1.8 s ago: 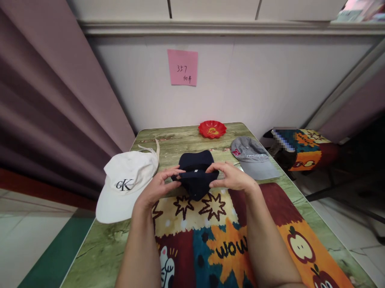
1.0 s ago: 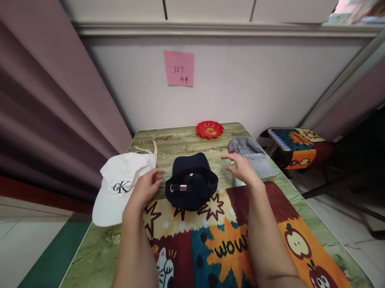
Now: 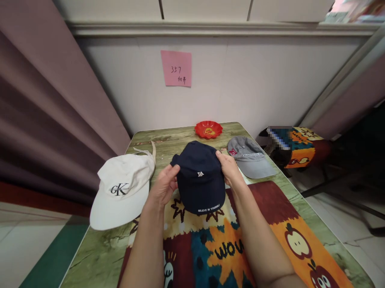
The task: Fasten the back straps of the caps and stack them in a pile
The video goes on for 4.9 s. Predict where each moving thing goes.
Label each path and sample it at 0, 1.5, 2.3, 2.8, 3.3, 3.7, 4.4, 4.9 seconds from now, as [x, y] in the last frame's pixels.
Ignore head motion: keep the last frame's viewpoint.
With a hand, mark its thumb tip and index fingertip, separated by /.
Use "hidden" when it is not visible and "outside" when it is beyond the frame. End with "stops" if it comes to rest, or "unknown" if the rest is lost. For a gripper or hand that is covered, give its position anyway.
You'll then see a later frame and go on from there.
navy blue cap: [199, 176] [251, 148] [252, 154] stops
white CK cap: [121, 189] [121, 189] [121, 189] [121, 188] [115, 186] [145, 190] [202, 213] [197, 229]
left hand: [182, 164]/[184, 164] [196, 173]/[194, 174] [171, 214]/[171, 213] [128, 184]/[120, 181] [103, 169]/[103, 174] [138, 171]/[136, 180] [155, 183]/[181, 172] [143, 188]/[184, 177]
right hand: [214, 150]/[212, 159] [263, 161]/[266, 158] [266, 169]/[272, 170] [276, 178]/[279, 177] [247, 184]/[244, 181] [193, 179]/[179, 173] [236, 170]/[205, 164] [231, 176]/[200, 178]

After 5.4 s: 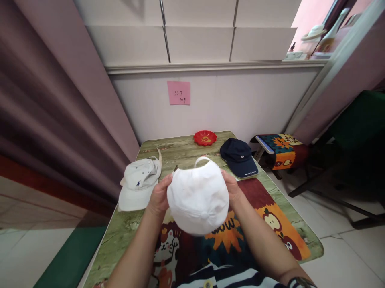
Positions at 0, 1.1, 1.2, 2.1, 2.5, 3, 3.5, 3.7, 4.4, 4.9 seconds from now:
white CK cap: [198, 197] [204, 192] [205, 194] [199, 197] [198, 202] [201, 207] [205, 210] [204, 211] stops
left hand: [174, 172]/[179, 175] [189, 182]/[192, 179] [190, 184]/[195, 179] [191, 186]/[189, 186] [194, 190]/[191, 191] [194, 200]/[189, 200] [199, 203]/[195, 199] [200, 205]/[195, 201] [200, 209]/[195, 203] [201, 211]/[197, 204]
right hand: [218, 173]/[208, 171] [212, 171]/[210, 170] [214, 172]/[212, 167] [195, 182]/[194, 184] [196, 185]/[197, 190] [209, 199]/[208, 205] [213, 202]/[211, 206] [212, 203]/[211, 207] [211, 209]/[210, 213] [212, 210]/[209, 210]

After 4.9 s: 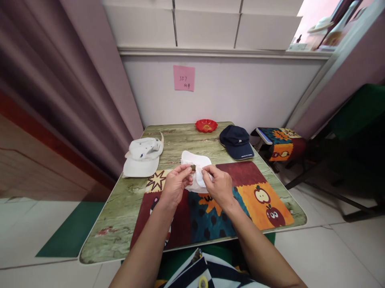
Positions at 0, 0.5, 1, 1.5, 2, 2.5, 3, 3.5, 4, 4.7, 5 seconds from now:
left hand: [194, 169]/[191, 167] [195, 170]/[192, 169] [196, 171]/[194, 168] [198, 173]/[196, 171] [197, 171]/[195, 170] [197, 171]/[195, 171] [188, 165]/[185, 162] [195, 169]/[193, 170] [190, 172]/[191, 171] [186, 170]/[185, 171] [189, 172]/[188, 173]
right hand: [204, 172]/[202, 174] [202, 171]/[201, 173] [203, 172]/[201, 174] [202, 174]/[201, 178] [205, 173]/[204, 176] [205, 174]/[204, 177] [223, 164]/[216, 166] [209, 168]/[210, 170] [197, 169]/[198, 173] [207, 167]/[205, 172] [199, 172]/[199, 174]

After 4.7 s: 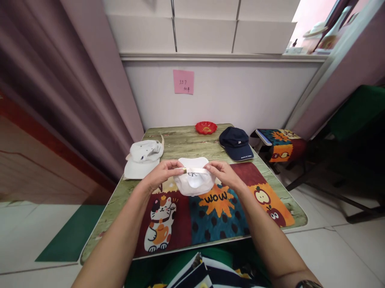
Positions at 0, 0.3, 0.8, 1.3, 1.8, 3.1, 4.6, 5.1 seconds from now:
white CK cap: [194, 177] [195, 177] [195, 177] [195, 177] [195, 178] [196, 178] [194, 167] [196, 155]
left hand: [186, 171]/[184, 172] [189, 173]/[188, 174] [192, 173]/[190, 174] [191, 175]/[189, 169] [191, 175]/[191, 173] [181, 174]/[180, 167] [179, 154]/[176, 151] [187, 157]/[186, 154]
right hand: [206, 168]/[204, 173] [199, 173]/[198, 175] [197, 172]/[197, 176] [197, 171]/[198, 175] [198, 168]/[197, 173] [209, 173]/[206, 171] [206, 157]/[206, 153] [216, 150]/[206, 151]

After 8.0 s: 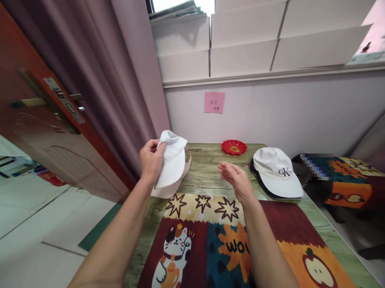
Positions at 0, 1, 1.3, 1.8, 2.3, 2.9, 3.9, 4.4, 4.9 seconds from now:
white cap with small dark logo: [170, 158] [223, 166] [223, 176] [216, 186] [214, 186] [219, 179] [215, 176] stops
left hand: [164, 144]/[163, 146] [200, 149]/[205, 151] [211, 169]/[211, 166] [215, 188]/[220, 184] [201, 195]/[204, 187] [213, 186]/[214, 185] [215, 171]/[214, 170] [217, 171]/[218, 170] [212, 167]/[213, 171]
right hand: [226, 164]/[222, 165] [242, 169]/[241, 162] [238, 177]/[235, 175] [230, 184]/[226, 179] [220, 190]/[221, 190] [232, 164]/[235, 169] [214, 172]/[216, 172] [217, 168]/[220, 172] [224, 165]/[223, 171]

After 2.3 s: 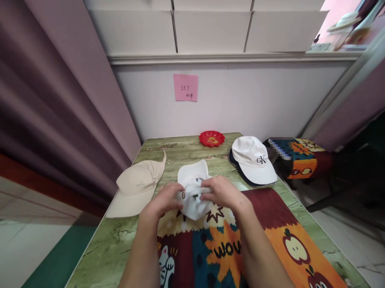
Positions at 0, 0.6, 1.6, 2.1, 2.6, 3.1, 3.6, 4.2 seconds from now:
white cap with small dark logo: [194, 190] [200, 183] [194, 183] [197, 182] [194, 182] stops
left hand: [181, 204]/[183, 193] [194, 191]/[195, 189] [194, 176]/[194, 175] [197, 177]/[198, 175] [191, 173]/[192, 178] [192, 173]/[191, 178] [191, 174]/[190, 177] [191, 173]/[192, 174]
right hand: [202, 196]/[203, 196] [214, 166]/[217, 170] [194, 179]/[196, 177] [196, 173]/[201, 176] [205, 169]/[203, 175] [200, 171]/[201, 179] [199, 173]/[201, 181] [198, 175]/[199, 181]

